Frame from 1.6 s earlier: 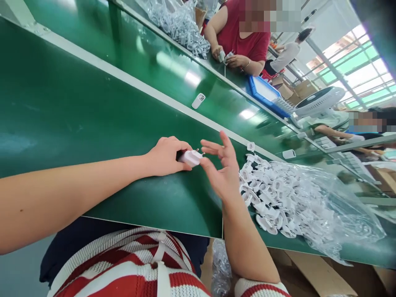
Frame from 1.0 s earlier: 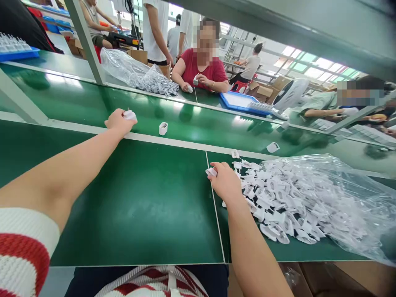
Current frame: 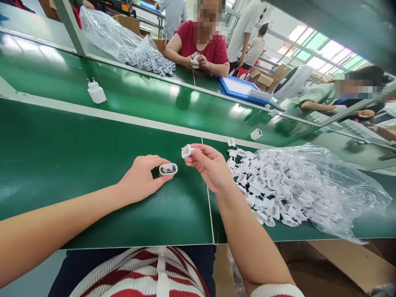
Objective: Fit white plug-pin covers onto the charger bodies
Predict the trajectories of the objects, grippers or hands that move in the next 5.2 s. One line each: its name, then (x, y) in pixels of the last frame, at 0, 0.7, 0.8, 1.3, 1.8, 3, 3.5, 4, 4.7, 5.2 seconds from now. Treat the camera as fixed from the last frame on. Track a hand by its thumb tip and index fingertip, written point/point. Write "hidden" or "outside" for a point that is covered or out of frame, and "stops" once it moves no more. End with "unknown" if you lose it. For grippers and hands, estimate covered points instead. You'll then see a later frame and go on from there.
white charger body: (167, 170) (157, 173) (157, 173) (155, 172) (156, 172) (156, 171) (155, 102) (150, 87) stops
white plug-pin cover: (187, 151) (151, 168) (151, 168) (149, 169) (145, 169) (160, 169) (154, 98) (147, 80) stops
white charger body: (256, 134) (256, 134) (256, 134) (256, 134) (256, 134) (256, 134) (256, 134) (256, 134) (180, 145) (163, 172)
white plug-pin cover: hidden hidden hidden hidden hidden hidden hidden (220, 144) (206, 146) (185, 157)
left hand: (174, 176)/(173, 170) (172, 179)/(172, 172) (172, 179)/(172, 172) (172, 178)/(172, 174) (172, 179)/(171, 175) (171, 178)/(172, 170) (160, 109)/(151, 107) (198, 116)/(187, 100) (188, 150)/(187, 137) (172, 179)/(169, 165)
right hand: (193, 148)/(189, 148) (172, 168)/(162, 165) (172, 168)/(162, 165) (173, 168)/(164, 168) (170, 167)/(164, 166) (166, 169)/(160, 164) (215, 144)/(229, 134) (220, 150)/(219, 146) (209, 148)/(209, 143) (192, 151)/(184, 149)

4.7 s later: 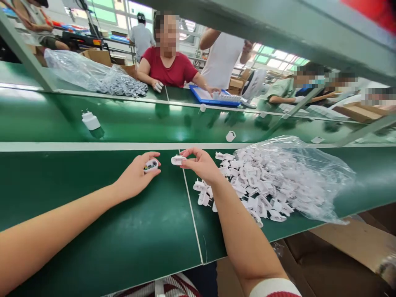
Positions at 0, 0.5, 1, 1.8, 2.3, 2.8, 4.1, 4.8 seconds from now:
white charger body: (150, 166) (131, 198) (131, 197) (124, 200) (119, 201) (117, 201) (112, 127) (85, 126)
white plug-pin cover: (178, 160) (117, 189) (109, 189) (75, 207) (73, 210) (79, 207) (108, 122) (79, 119)
white charger body: (230, 136) (230, 136) (230, 136) (230, 136) (230, 136) (230, 136) (230, 136) (154, 131)
left hand: (160, 168)/(160, 155) (147, 203)/(144, 188) (148, 202)/(148, 194) (148, 204)/(145, 197) (146, 203)/(145, 198) (145, 202)/(143, 200) (124, 138)/(116, 137) (161, 134)/(149, 127)
right hand: (180, 162)/(181, 157) (158, 171)/(154, 169) (155, 186)/(146, 179) (140, 192)/(134, 189) (140, 193)/(132, 191) (140, 192)/(132, 193) (196, 179)/(194, 167) (197, 156)/(194, 158)

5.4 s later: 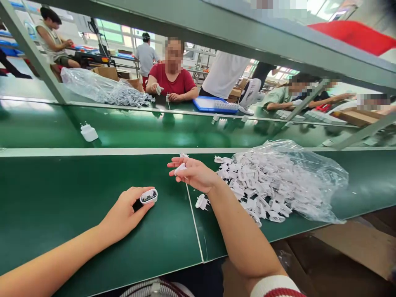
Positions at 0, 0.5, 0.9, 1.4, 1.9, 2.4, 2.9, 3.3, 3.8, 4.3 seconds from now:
white charger body: (148, 196) (145, 197) (144, 198) (144, 198) (143, 198) (136, 202) (134, 203) (134, 201) (132, 138) (124, 132)
white plug-pin cover: (181, 169) (157, 176) (155, 180) (150, 186) (149, 184) (145, 198) (147, 199) (145, 199) (133, 134) (100, 136)
white plug-pin cover: (184, 156) (184, 156) (184, 156) (184, 156) (184, 156) (184, 156) (184, 156) (184, 156) (181, 159) (180, 172)
left hand: (154, 201)/(155, 188) (151, 204)/(153, 196) (151, 205)/(154, 196) (150, 205)/(153, 196) (150, 205)/(153, 197) (150, 205)/(152, 200) (150, 204)/(152, 202) (151, 206)/(154, 197) (140, 138)/(131, 137) (159, 127)/(145, 114)
right hand: (174, 170)/(173, 162) (160, 186)/(156, 172) (158, 188)/(152, 176) (161, 188)/(148, 182) (150, 190)/(154, 182) (150, 196)/(141, 196) (151, 194)/(140, 196) (149, 196)/(140, 195) (181, 171)/(180, 157) (185, 179)/(180, 171)

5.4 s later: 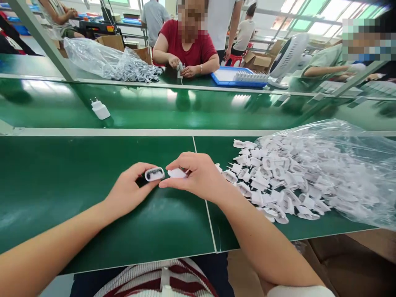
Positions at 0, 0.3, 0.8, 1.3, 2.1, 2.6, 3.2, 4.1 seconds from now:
white charger body: (153, 174) (150, 179) (150, 179) (150, 179) (154, 183) (159, 177) (160, 180) (157, 182)
white plug-pin cover: (177, 173) (164, 185) (154, 183) (157, 176) (154, 178) (164, 172) (159, 173) (157, 178)
left hand: (160, 176)/(159, 167) (147, 192)/(158, 174) (147, 194)/(156, 185) (143, 185)/(146, 173) (158, 186)/(159, 182) (154, 182)/(158, 165) (157, 186)/(162, 177) (158, 187)/(164, 181)
right hand: (161, 190)/(166, 173) (151, 203)/(155, 178) (158, 186)/(156, 185) (156, 176)/(161, 173) (155, 176)/(153, 176) (160, 172)/(166, 170) (159, 175)/(158, 172) (158, 177)/(157, 176)

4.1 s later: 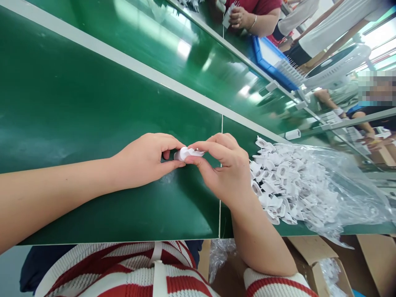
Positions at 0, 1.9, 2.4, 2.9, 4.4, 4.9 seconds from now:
white charger body: (179, 156) (183, 143) hidden hidden hidden hidden
white plug-pin cover: (189, 153) (173, 128) hidden hidden hidden hidden
left hand: (184, 163)/(188, 157) (180, 150)/(172, 136) unknown
right hand: (191, 153)/(189, 151) (234, 195)/(282, 185) (255, 189)/(274, 175) (265, 195)/(271, 176) (265, 180)/(277, 171) (256, 197)/(261, 191)

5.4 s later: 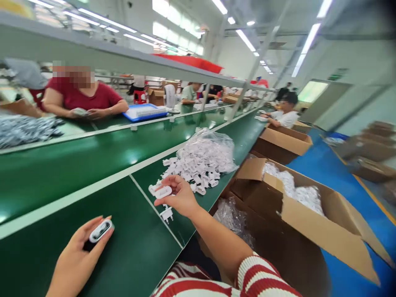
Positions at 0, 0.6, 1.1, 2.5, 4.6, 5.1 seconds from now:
white charger body: (100, 231) (84, 237) (92, 235) (86, 250) hidden hidden
white plug-pin cover: (163, 192) (113, 220) (116, 213) (100, 237) hidden hidden
left hand: (113, 228)/(103, 218) (110, 233)/(110, 223) (112, 234)/(112, 224) (113, 236)/(113, 230) unknown
right hand: (154, 202)/(164, 183) (107, 235)/(108, 221) (116, 220)/(115, 205) (107, 227)/(99, 235) (155, 217)/(154, 201) (161, 212)/(161, 203)

